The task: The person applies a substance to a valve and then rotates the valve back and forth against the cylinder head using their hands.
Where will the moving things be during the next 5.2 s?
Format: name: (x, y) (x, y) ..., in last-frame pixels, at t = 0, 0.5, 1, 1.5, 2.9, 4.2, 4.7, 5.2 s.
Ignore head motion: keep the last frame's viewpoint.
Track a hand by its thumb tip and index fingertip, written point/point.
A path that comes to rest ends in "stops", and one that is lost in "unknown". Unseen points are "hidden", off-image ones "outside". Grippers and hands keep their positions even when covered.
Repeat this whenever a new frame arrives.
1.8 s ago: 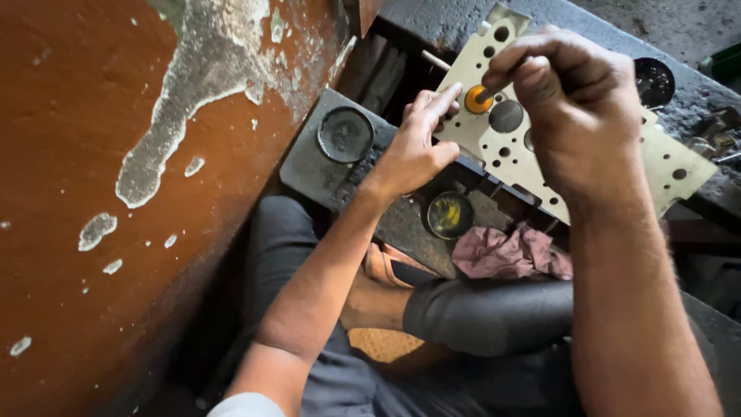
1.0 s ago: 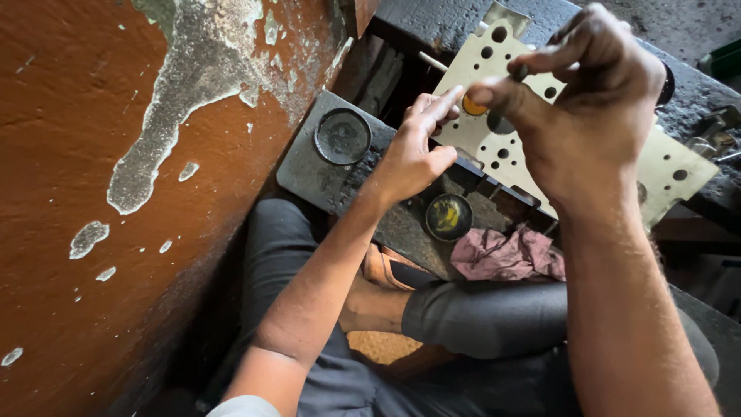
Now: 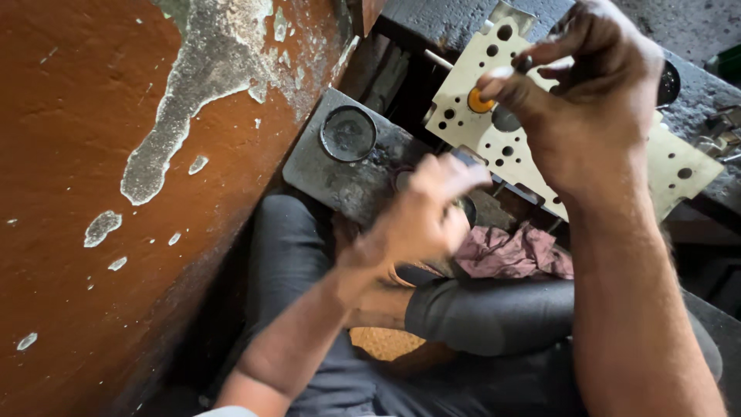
valve lapping stick with orange suction cup: (486, 94) (510, 93) (493, 99) (510, 86) (488, 100) (522, 65) (568, 81) (499, 88)
crumpled pink rag: (514, 253) (549, 263) (543, 261) (527, 262) stops
left hand: (451, 210)/(484, 175) (509, 276)/(531, 258) (498, 275)/(508, 258) (514, 127)/(488, 36) (489, 37)/outside (530, 138)/(513, 33) (534, 178)/(520, 65) (519, 85)/(502, 6)
right hand: (484, 80)/(521, 69) (501, 75)/(524, 72) (509, 28)/(476, 79) outside (514, 70)/(511, 48) (535, 44)/(526, 44) unknown

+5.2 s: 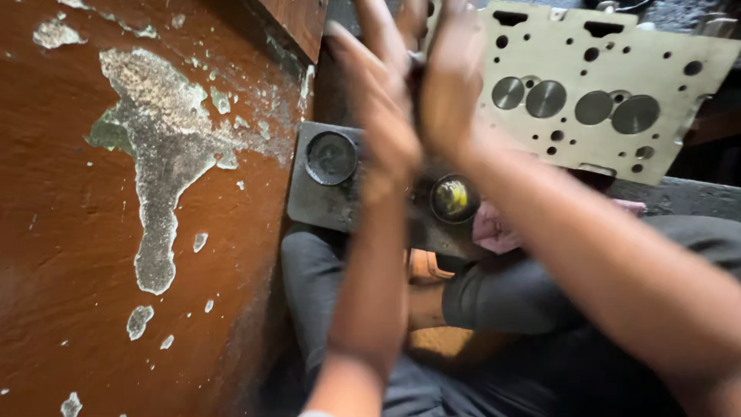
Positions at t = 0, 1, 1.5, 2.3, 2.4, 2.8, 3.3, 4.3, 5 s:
valve lapping stick with orange suction cup: (416, 72) (409, 79) (412, 91) (412, 68) (410, 67) (407, 66) (408, 82) (392, 77) (398, 78)
left hand: (403, 76)/(378, 5) (424, 184)/(400, 156) (473, 233)/(449, 197) (482, 242)/(463, 216) (481, 240)/(463, 217) (481, 237)/(461, 215) (477, 230)/(458, 209) (397, 133)/(400, 76) (450, 187)/(460, 163)

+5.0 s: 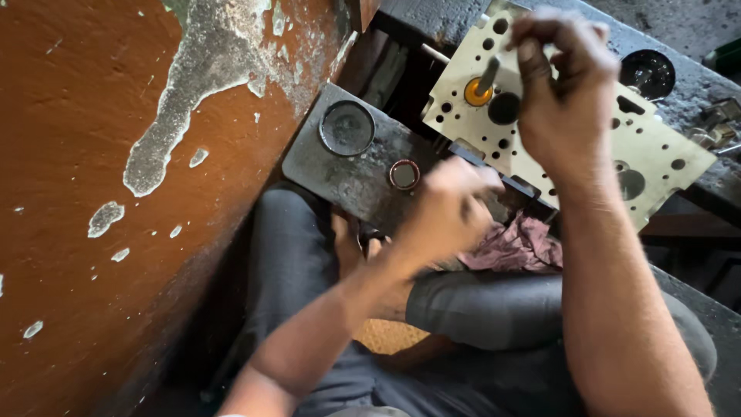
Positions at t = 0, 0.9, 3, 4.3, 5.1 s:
valve lapping stick with orange suction cup: (486, 79) (538, 79) (475, 94) (488, 89) (510, 74)
left hand: (470, 202)/(489, 183) (477, 107)/(467, 55) (511, 34)/outside (448, 215)/(420, 146) (308, 137)/(315, 137)
right hand: (529, 52)/(514, 60) (577, 11)/(557, 6) (470, 87)/(478, 62) (523, 53)/(525, 45) (485, 82)/(524, 73)

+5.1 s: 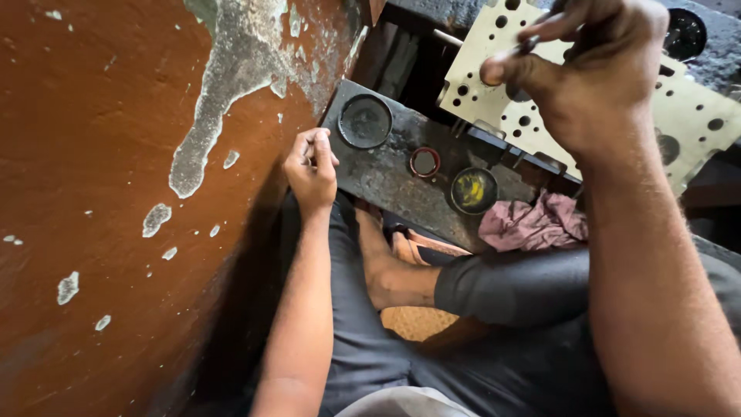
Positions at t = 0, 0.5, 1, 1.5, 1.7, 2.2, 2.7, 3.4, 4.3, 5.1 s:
valve lapping stick with orange suction cup: (519, 50) (500, 74) (500, 66) (501, 70) (507, 56) (508, 67) (505, 60) (520, 43) (537, 14) (501, 58)
left hand: (322, 136)/(328, 136) (319, 135)/(325, 135) (318, 134)/(324, 134) (315, 134)/(322, 133) (315, 135)/(321, 135) (315, 135)/(321, 134) (317, 141)/(323, 140) (479, 101)/(459, 13) (537, 36)/outside (530, 73)/outside
right hand: (494, 61)/(533, 47) (496, 69)/(508, 59) (536, 53)/(514, 34) (519, 60)/(520, 36) (524, 41)/(541, 17) (523, 47)/(511, 50) outside/(546, 45) outside outside (533, 47)/(553, 10)

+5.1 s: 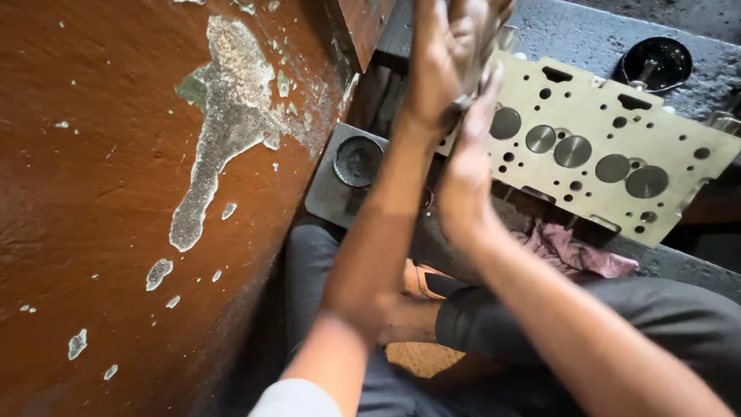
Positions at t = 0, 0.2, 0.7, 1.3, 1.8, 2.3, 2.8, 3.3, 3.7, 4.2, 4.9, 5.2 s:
valve lapping stick with orange suction cup: (461, 104) (484, 81) (483, 115) (483, 115) (478, 114) (476, 115) (472, 114) (464, 119) (444, 114) (442, 110) (443, 110) (437, 117)
left hand: (469, 128)/(462, 3) (479, 135)/(458, 55) (470, 276)/(465, 234) (482, 274)/(474, 243) (481, 271)/(472, 249) (480, 265)/(474, 238) (477, 263)/(470, 240) (447, 207)/(445, 164) (442, 139)/(448, 94) stops
right hand: (498, 87)/(518, 48) (518, 39)/(528, 14) (532, 39)/(513, 47) (508, 47)/(491, 60) (506, 61)/(484, 66) (499, 59)/(481, 69) (486, 67)/(472, 69) (463, 92)/(460, 82) (450, 77)/(444, 76) (457, 77)/(458, 67) (445, 78)/(467, 69) (428, 92)/(459, 73)

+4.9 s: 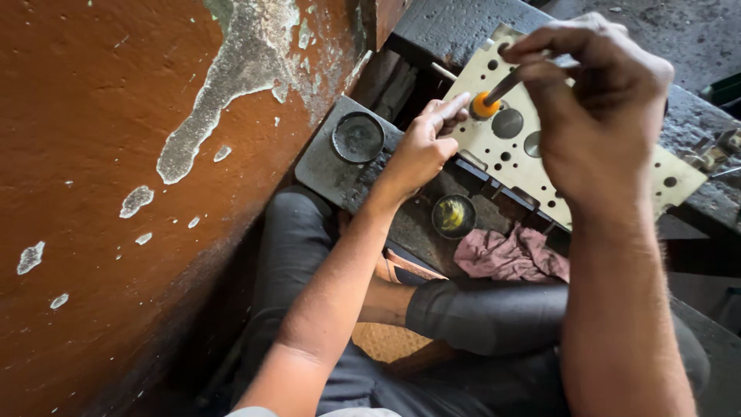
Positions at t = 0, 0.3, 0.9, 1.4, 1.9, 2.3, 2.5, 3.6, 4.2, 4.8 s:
valve lapping stick with orange suction cup: (502, 88) (485, 99) (492, 103) (475, 110) (478, 116) (514, 98) (538, 86) (487, 107) (534, 78) (479, 105)
crumpled pink rag: (511, 256) (511, 256) (511, 256) (524, 257) (522, 263) (487, 265) stops
left hand: (450, 144)/(469, 97) (448, 141)/(464, 94) (458, 209)/(481, 170) (496, 267)/(495, 267) (501, 263)/(506, 260) (541, 65)/outside (544, 132)/(532, 28) (493, 47)/outside (521, 121)/(518, 33) (515, 53)/outside
right hand: (507, 60)/(526, 58) (478, 75)/(510, 65) (493, 72)/(522, 65) (483, 64)/(508, 71) outside/(509, 68) (579, 37)/outside (595, 36)/outside (539, 67)/(566, 35) (615, 16)/(587, 24) (572, 47)/(522, 57)

